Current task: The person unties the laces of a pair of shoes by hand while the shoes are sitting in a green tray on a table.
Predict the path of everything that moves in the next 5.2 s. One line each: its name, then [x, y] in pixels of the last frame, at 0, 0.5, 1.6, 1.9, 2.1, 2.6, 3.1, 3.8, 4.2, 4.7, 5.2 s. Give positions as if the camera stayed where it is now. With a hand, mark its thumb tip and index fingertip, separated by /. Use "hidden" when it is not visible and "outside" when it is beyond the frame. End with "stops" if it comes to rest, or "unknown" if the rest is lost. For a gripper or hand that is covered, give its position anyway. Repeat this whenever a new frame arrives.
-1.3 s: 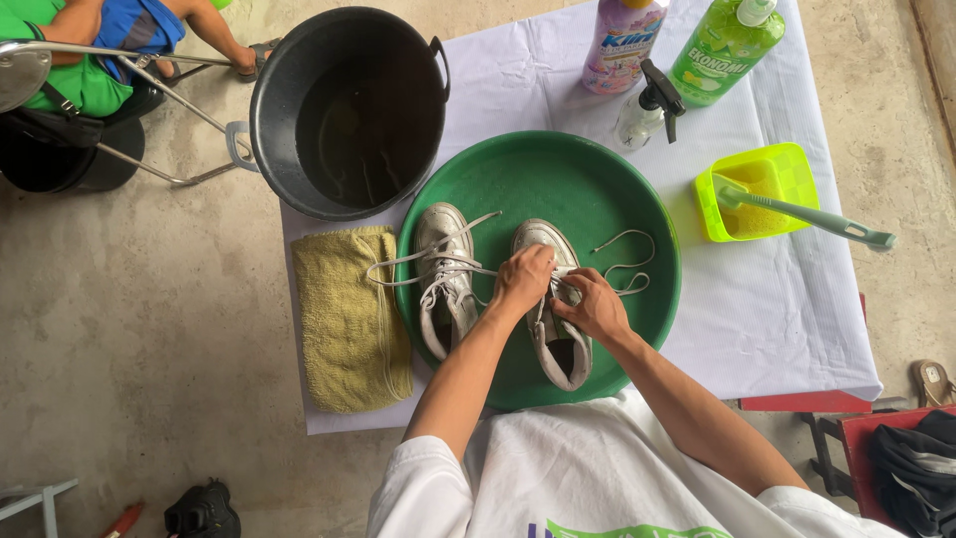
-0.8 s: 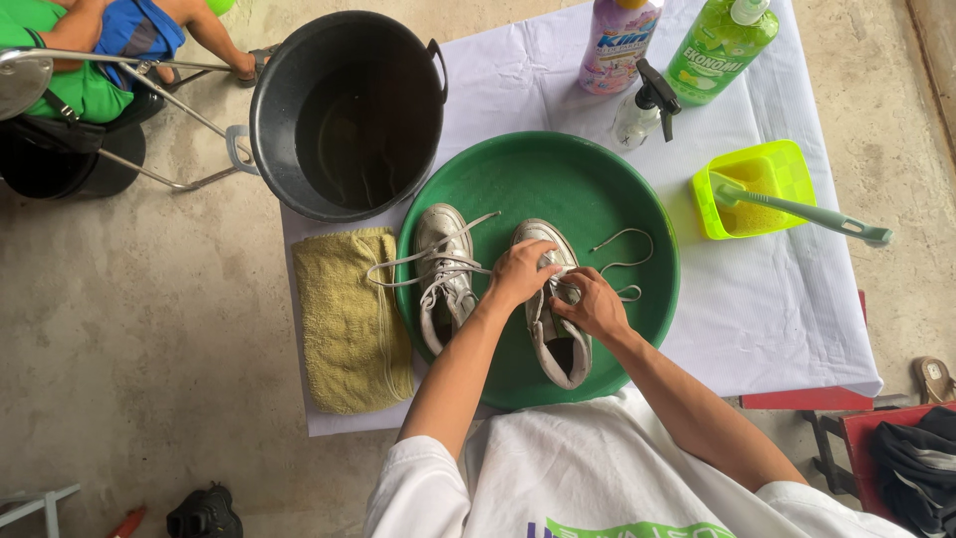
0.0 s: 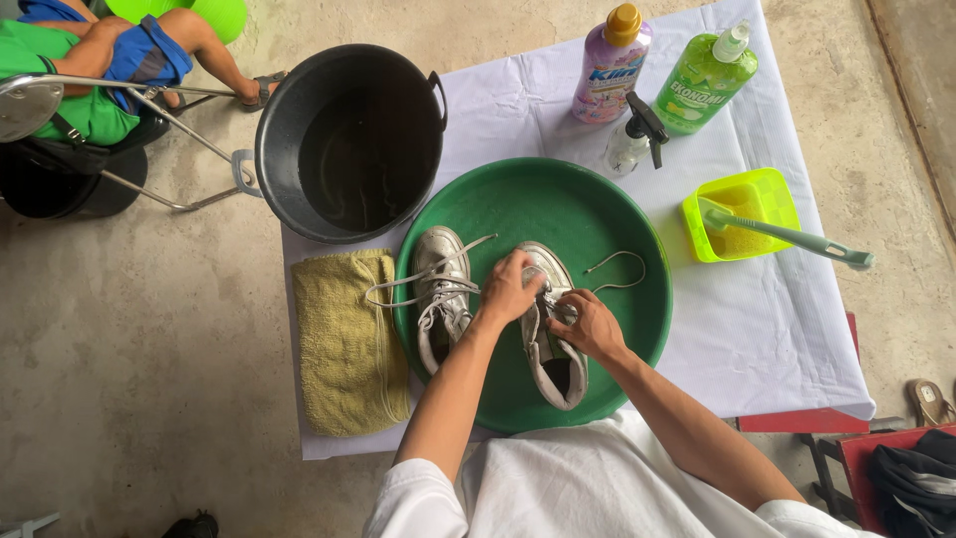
white shoelace: [568, 294] [567, 294] [567, 293] [562, 294] [562, 294] [551, 293] [551, 296] [549, 299] [552, 299] [551, 296] [547, 308]
left hand: [540, 276]/[526, 266] [535, 276]/[535, 276] [530, 281]/[534, 275] [541, 271]/[530, 266] [558, 294]/[551, 275] [529, 262]/[524, 267] [548, 280]/[549, 283] [529, 279]/[528, 276] [545, 279]/[545, 280] [547, 280]/[539, 274] [549, 280]/[539, 273]

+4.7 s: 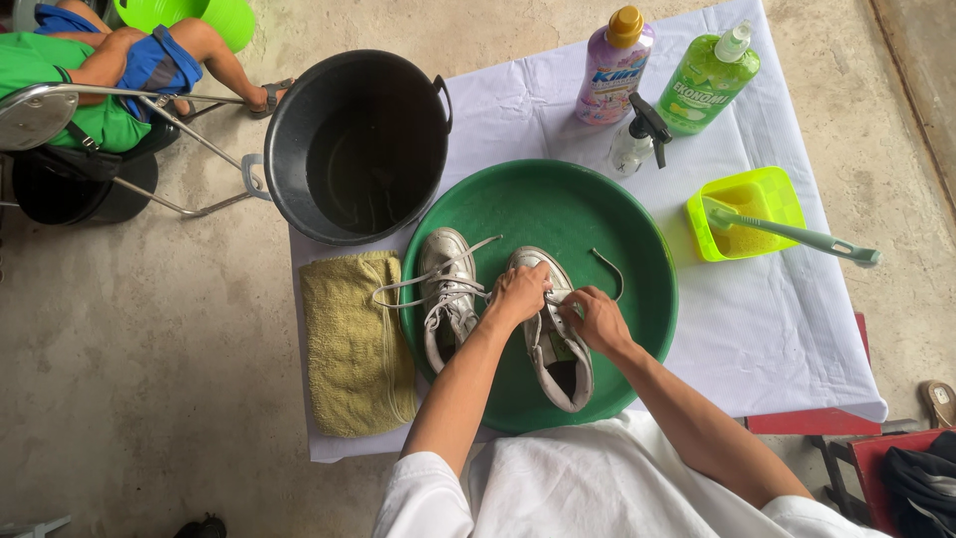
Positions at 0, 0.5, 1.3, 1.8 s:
white shoelace: [554, 299] [550, 310] [535, 329] [532, 335]
right hand: [561, 312]/[567, 301] [555, 326]/[550, 311] [499, 392]/[495, 382] [557, 329]/[562, 300]

